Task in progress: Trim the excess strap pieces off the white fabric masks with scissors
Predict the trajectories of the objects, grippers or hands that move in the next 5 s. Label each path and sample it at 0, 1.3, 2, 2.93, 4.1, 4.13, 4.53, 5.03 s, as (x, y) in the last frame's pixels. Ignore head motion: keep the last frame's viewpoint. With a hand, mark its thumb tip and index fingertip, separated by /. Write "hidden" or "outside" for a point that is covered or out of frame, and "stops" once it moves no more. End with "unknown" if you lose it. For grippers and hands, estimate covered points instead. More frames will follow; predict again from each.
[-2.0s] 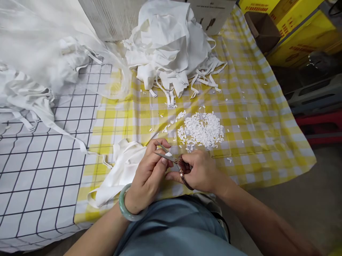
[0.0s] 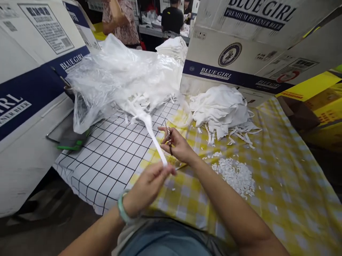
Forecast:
metal scissors: (169, 138) (202, 187) (215, 194) (222, 193) (191, 155) (192, 155) (214, 171) (204, 179)
white fabric mask: (147, 122) (166, 152) (179, 155) (183, 157) (178, 170) (179, 171) (182, 167) (179, 164)
left hand: (174, 170)/(175, 180) (193, 172)/(202, 185) (208, 178)/(212, 192) (221, 178)/(216, 192) (185, 153)/(185, 156) (185, 155)/(184, 158) (191, 180)/(192, 183) (203, 174)/(205, 186)
right hand: (160, 148)/(162, 137) (189, 190)/(194, 184) (202, 199)/(218, 203) (214, 192)/(228, 209) (187, 159)/(192, 158) (187, 159)/(191, 158) (195, 169)/(199, 166) (190, 181)/(195, 182)

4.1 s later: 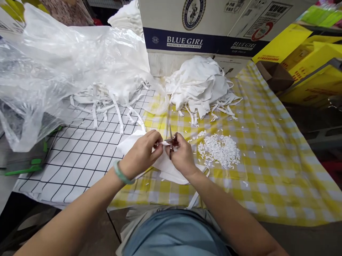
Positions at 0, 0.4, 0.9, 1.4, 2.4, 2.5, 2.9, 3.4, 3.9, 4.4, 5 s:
metal scissors: (172, 142) (193, 154) (185, 163) (196, 169) (203, 167) (215, 162) (184, 184) (233, 41) (144, 120) (166, 159) (163, 142)
white fabric mask: (161, 161) (161, 155) (150, 154) (151, 158) (155, 159) (156, 159) (159, 163) (196, 69) (197, 76) stops
white fabric mask: hidden hidden hidden hidden hidden hidden hidden hidden (112, 89) (138, 119) (137, 129)
left hand: (162, 144)/(162, 147) (169, 169)/(171, 172) (178, 161)/(184, 172) (187, 158)/(189, 171) (201, 156)/(200, 169) (198, 157)/(196, 170) (161, 181)/(168, 179) (185, 76)/(187, 71) (121, 97)/(118, 94) (152, 164)/(159, 169) (144, 159)/(152, 164)
right hand: (168, 147)/(172, 144) (173, 157)/(176, 152) (169, 170)/(177, 169) (185, 180)/(203, 178) (197, 169)/(211, 179) (205, 167)/(217, 174) (189, 192)/(187, 187) (218, 55)/(233, 51) (135, 128)/(149, 124) (148, 171)/(161, 166) (151, 151)/(159, 147)

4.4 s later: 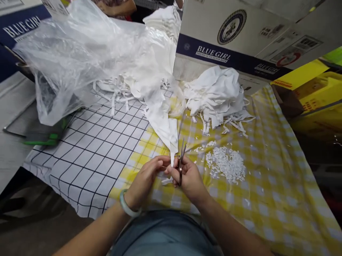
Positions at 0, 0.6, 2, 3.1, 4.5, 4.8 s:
metal scissors: (181, 161) (181, 145) (216, 178) (239, 176) (184, 149) (190, 141)
white fabric mask: (161, 117) (160, 127) (189, 148) (190, 160) (168, 162) (164, 165)
left hand: (167, 163)/(171, 169) (163, 157)/(167, 164) (213, 165)/(210, 176) (182, 137)/(187, 135) (152, 176)/(156, 174) (150, 165)/(150, 169)
right hand: (164, 170)/(174, 167) (169, 151)/(177, 148) (207, 183)/(222, 189) (225, 176)/(229, 175) (174, 159)/(181, 153) (175, 154)/(181, 148)

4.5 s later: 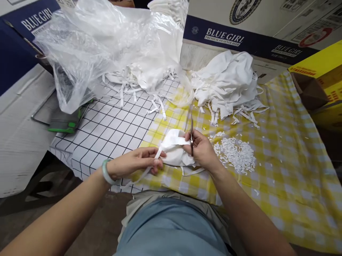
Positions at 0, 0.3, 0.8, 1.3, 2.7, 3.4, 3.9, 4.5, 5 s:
metal scissors: (192, 137) (199, 127) (173, 132) (196, 132) (221, 169) (233, 172) (179, 161) (208, 91) (165, 87)
white fabric mask: (176, 148) (175, 150) (163, 154) (171, 140) (171, 147) (177, 149) (175, 147) (227, 73) (227, 73)
left hand: (161, 160)/(165, 160) (160, 149)/(160, 153) (144, 160)/(144, 150) (164, 157)/(169, 163) (219, 154)/(218, 168) (237, 159)/(234, 171) (175, 160)/(184, 145) (229, 92)/(227, 88) (141, 69)/(139, 67)
right hand: (182, 145)/(188, 140) (183, 140)/(189, 135) (163, 140)/(167, 138) (176, 133)/(188, 134) (210, 173)/(225, 177) (226, 174)/(238, 188) (185, 167)/(186, 163) (215, 105)/(215, 101) (158, 93)/(163, 96)

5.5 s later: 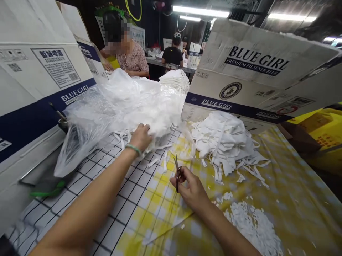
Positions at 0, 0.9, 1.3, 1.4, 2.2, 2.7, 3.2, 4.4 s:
metal scissors: (177, 171) (208, 210) (216, 245) outside (210, 201) (212, 237) outside outside
bunch of white fabric masks: (146, 144) (132, 193) stops
white fabric mask: hidden (162, 163) (172, 190) (174, 193) (181, 231) (192, 226) (203, 214) (210, 218)
right hand: (172, 179)/(177, 181) (191, 221)/(197, 212) (198, 254)/(208, 241) outside/(214, 253) (194, 232)/(198, 211) (195, 248)/(197, 237) outside outside

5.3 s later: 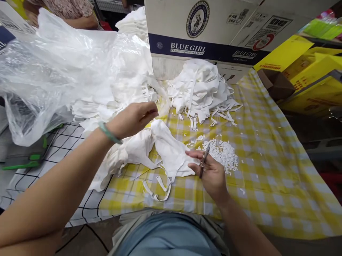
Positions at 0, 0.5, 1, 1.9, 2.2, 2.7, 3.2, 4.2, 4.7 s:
metal scissors: (204, 161) (201, 177) (211, 222) (168, 132) (182, 150) (211, 171) (211, 173) (215, 172) (200, 177)
white fabric mask: (172, 151) (171, 158) (181, 179) (165, 183) (168, 181) (195, 180) (182, 170) (185, 167) (188, 186)
left hand: (157, 115)/(156, 119) (156, 129)/(164, 128) (165, 140)/(166, 143) (150, 158)/(152, 169) (164, 140)/(167, 149) (202, 155)/(204, 164) (204, 159)/(206, 167) (212, 161)/(215, 168) (182, 161)/(186, 172)
right hand: (186, 163)/(188, 155) (185, 172)/(179, 166) (201, 219)/(195, 216) (151, 144)/(156, 144) (166, 158)/(168, 159) (201, 180)/(216, 184) (202, 179)/(217, 184) (207, 175)/(221, 186) (189, 191)/(199, 185)

